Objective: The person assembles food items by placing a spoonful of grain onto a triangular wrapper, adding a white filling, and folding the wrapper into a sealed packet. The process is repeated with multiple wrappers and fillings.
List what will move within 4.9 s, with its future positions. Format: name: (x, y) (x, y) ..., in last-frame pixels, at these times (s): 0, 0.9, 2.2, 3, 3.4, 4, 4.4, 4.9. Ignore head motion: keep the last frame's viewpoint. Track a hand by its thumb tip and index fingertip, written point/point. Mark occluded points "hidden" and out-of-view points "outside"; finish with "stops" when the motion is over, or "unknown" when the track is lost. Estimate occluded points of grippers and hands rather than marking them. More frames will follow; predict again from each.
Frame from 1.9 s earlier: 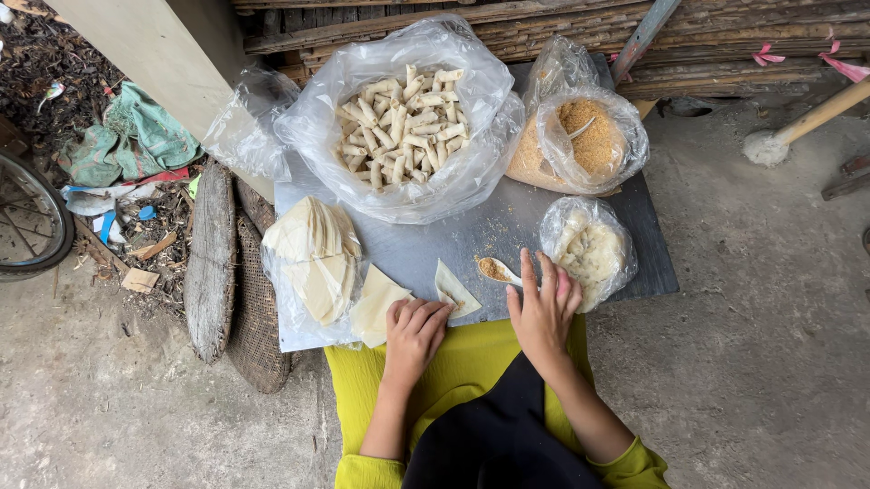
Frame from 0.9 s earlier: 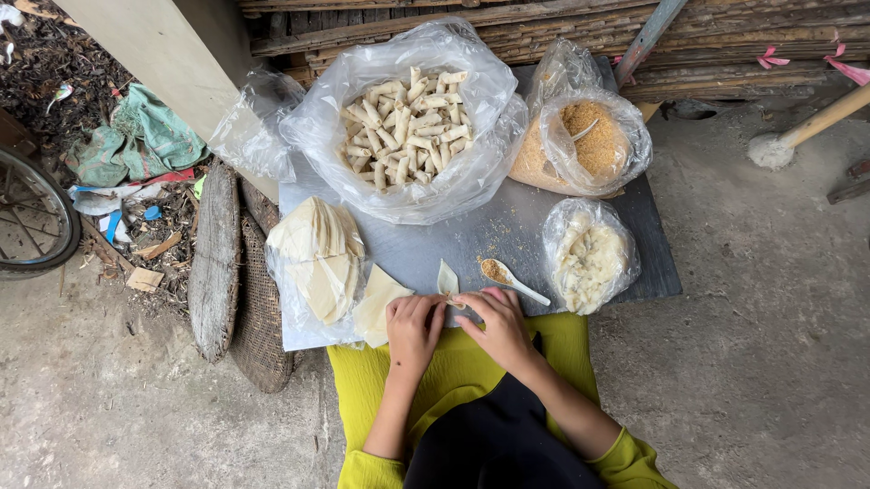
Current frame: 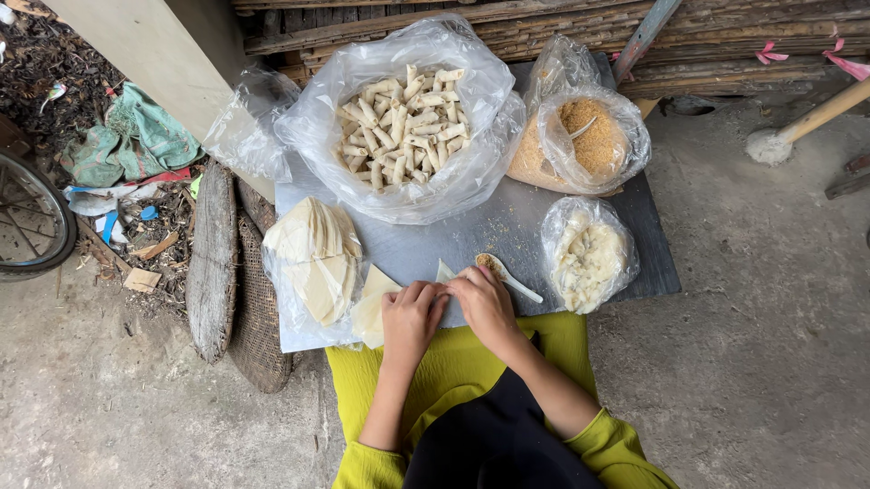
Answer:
wrapper with grain filling: (444, 281) (442, 275) (443, 272) (444, 266) (437, 265) hidden hidden hidden
left hand: (443, 297)/(439, 291) (439, 288)/(436, 280) (438, 279)/(435, 270) (441, 275)/(437, 253) (381, 322)/(386, 301) (368, 330)/(359, 303) (361, 311)/(355, 308) (442, 285)/(437, 260)
right hand: (456, 290)/(449, 285) (454, 288)/(447, 276) (451, 274)/(449, 269) (449, 274)/(449, 257) (445, 262)/(440, 254) (486, 257)/(490, 232) (507, 283)/(516, 271) (522, 248)/(538, 228)

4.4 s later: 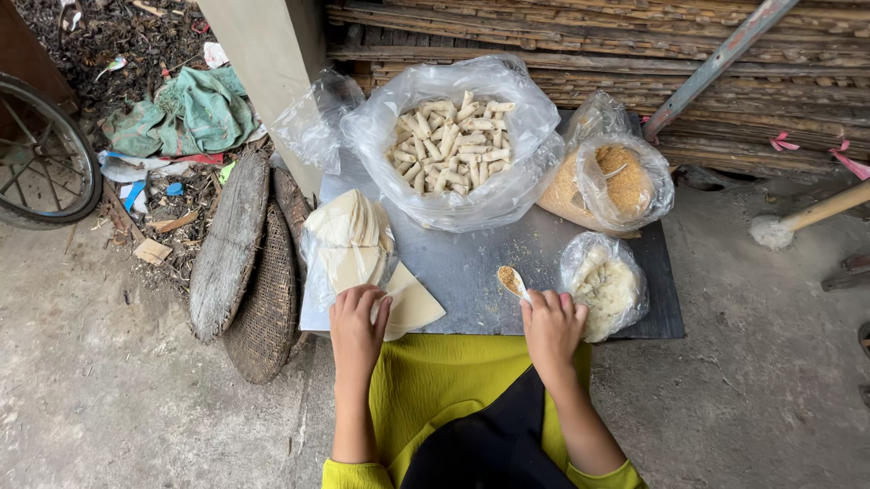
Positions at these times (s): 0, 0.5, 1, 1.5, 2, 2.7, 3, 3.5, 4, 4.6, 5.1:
thin triangular wrapper: hidden (457, 271) (466, 274) (460, 264) (495, 245) (464, 252) stops
thin triangular wrapper: hidden hidden hidden hidden (411, 299) (407, 291) (406, 291) (424, 298) (455, 265) (465, 269) (466, 271)
left hand: (387, 299)/(382, 295) (462, 291)/(463, 267) (409, 323)/(407, 295) (402, 325)/(399, 308) (394, 308)/(390, 302) (389, 301)/(397, 286) (393, 295)/(393, 283) (410, 302)/(418, 286) (407, 313)/(408, 293) (409, 333)/(410, 301) (409, 319)/(407, 305)
right hand: (522, 301)/(532, 292) (541, 271)/(559, 254) (463, 295)/(466, 288) (460, 284)/(462, 279) (488, 254)/(492, 249) (461, 280)/(464, 267) (438, 300)/(438, 280) (431, 306)/(433, 299) (476, 271)/(471, 262) (490, 285)/(487, 272) (482, 294)/(489, 289)

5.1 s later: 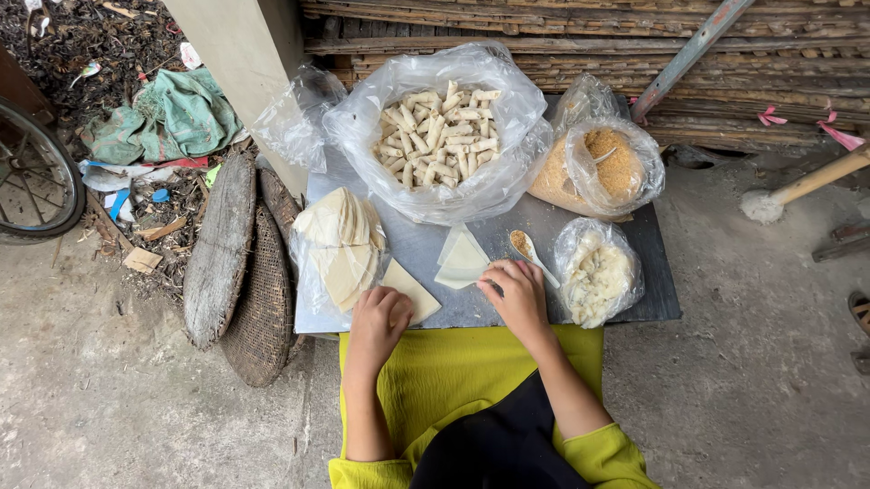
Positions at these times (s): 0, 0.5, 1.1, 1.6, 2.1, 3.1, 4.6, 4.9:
thin triangular wrapper: (464, 262) (475, 254) (475, 241) stops
thin triangular wrapper: hidden hidden hidden hidden (403, 301) (426, 273) (442, 293) (462, 273)
left hand: (408, 314)/(406, 300) (452, 294)/(452, 278) (441, 316)/(435, 289) (414, 304)/(409, 299) (384, 291)/(383, 290) (422, 290)/(422, 278) (434, 300)/(431, 292) (410, 291)/(412, 290)
right hand: (481, 285)/(487, 279) (480, 292)/(483, 283) (492, 297)/(490, 277) (509, 286)/(504, 277) (430, 316)/(424, 306) (432, 296)/(436, 283) (451, 300)/(446, 300) (485, 270)/(475, 273)

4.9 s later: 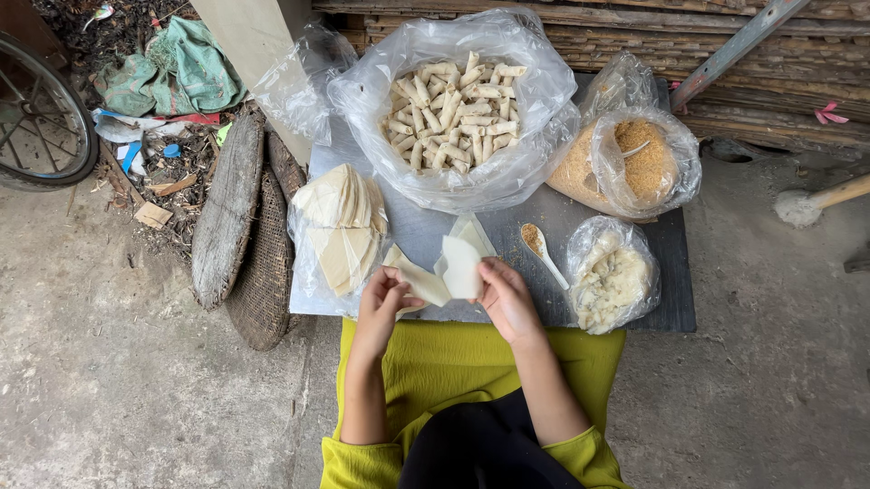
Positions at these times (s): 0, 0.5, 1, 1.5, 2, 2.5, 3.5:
thin triangular wrapper: (423, 283) (357, 266) (400, 279) (436, 305) (437, 299) (443, 299) (463, 289)
left hand: (404, 282)/(407, 280) (359, 273)/(347, 255) (377, 272)/(379, 252) (435, 295)/(441, 283) (419, 290)/(415, 275) (437, 298)/(437, 290) (430, 301)/(434, 283)
right hand: (486, 266)/(475, 268) (466, 283)/(470, 275) (479, 302)/(481, 297) (457, 315)/(460, 284) (456, 292)/(463, 267) (466, 295)/(458, 285) (466, 316)/(466, 309)

